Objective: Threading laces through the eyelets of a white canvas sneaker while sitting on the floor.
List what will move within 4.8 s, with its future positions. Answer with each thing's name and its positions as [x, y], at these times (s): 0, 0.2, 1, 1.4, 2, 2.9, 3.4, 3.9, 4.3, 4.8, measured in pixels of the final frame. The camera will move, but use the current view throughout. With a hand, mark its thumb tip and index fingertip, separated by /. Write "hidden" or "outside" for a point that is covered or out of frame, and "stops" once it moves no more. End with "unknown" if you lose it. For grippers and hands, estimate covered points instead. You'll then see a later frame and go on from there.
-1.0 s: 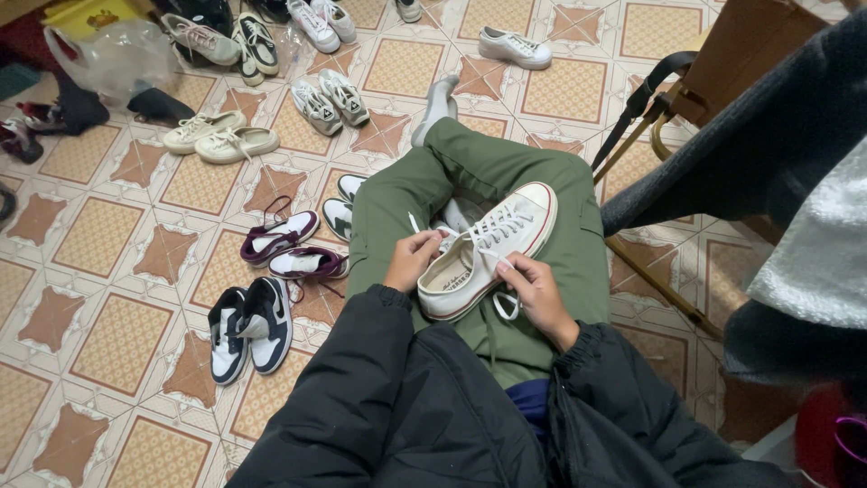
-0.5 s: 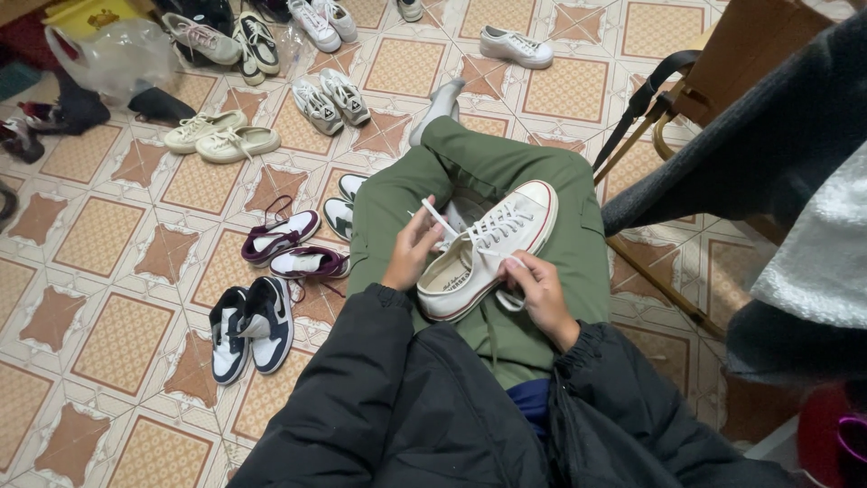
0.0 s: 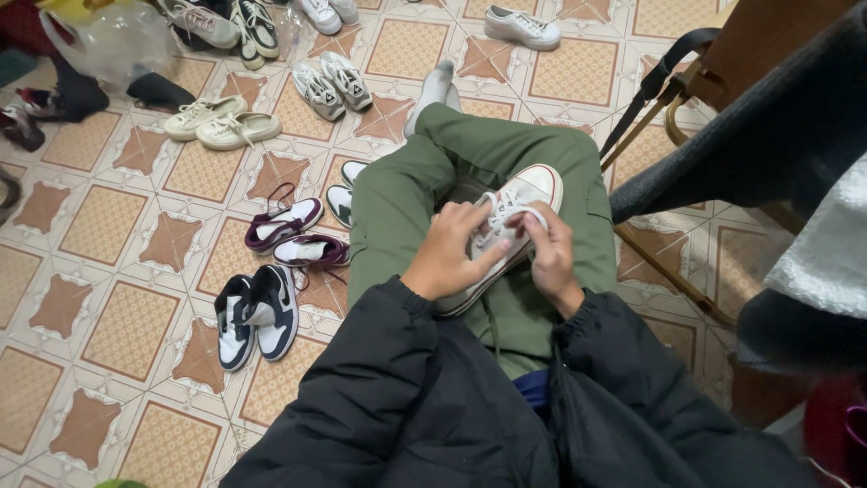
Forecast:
white canvas sneaker: [504, 233] [499, 235] [488, 236] [499, 233] [553, 241] [549, 238] stops
white shoelace: [504, 214] [499, 215] [485, 224] [498, 224] [564, 220] [544, 214] [542, 214] [547, 222] stops
left hand: [506, 248]/[498, 215] [497, 234]/[495, 231] [463, 206]/[479, 219] [489, 206]/[510, 211] [563, 218]/[579, 220] [488, 212]/[501, 223] [442, 225]/[445, 261] [402, 238]/[400, 270] [406, 235]/[397, 237] [492, 210]/[499, 198]
right hand: [525, 213]/[507, 222] [509, 213]/[494, 209] [484, 235]/[486, 238] [494, 245]/[495, 245] [565, 227]/[566, 224] [568, 211]/[581, 211] [588, 189]/[596, 185] [617, 227]/[616, 229] [609, 233]/[604, 225] [568, 191]/[554, 186]

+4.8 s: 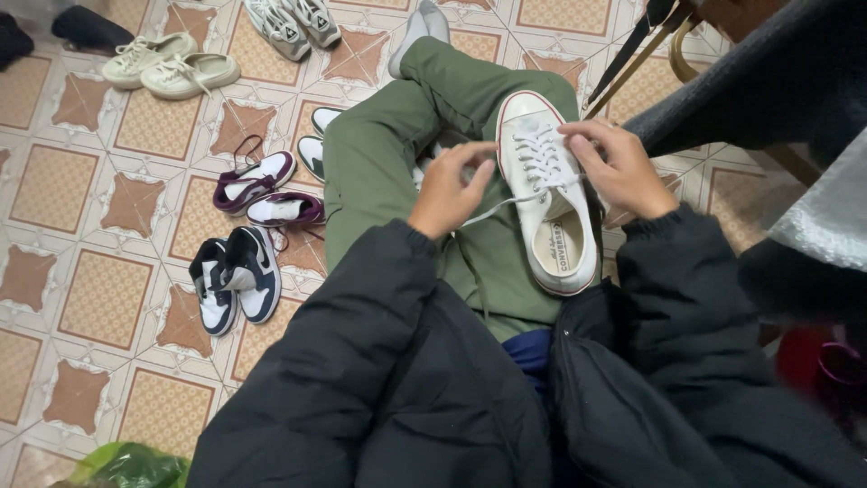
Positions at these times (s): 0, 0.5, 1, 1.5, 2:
white shoelace: [543, 179] [527, 170] stops
left hand: [488, 168]/[496, 153] [502, 151]/[510, 142] [500, 151]/[499, 152] [508, 157]/[501, 157] [506, 165]/[504, 161]
right hand: [573, 144]/[558, 137] [544, 144]/[532, 137] [531, 143]/[539, 145] [539, 146]/[545, 155] [545, 156]/[547, 152]

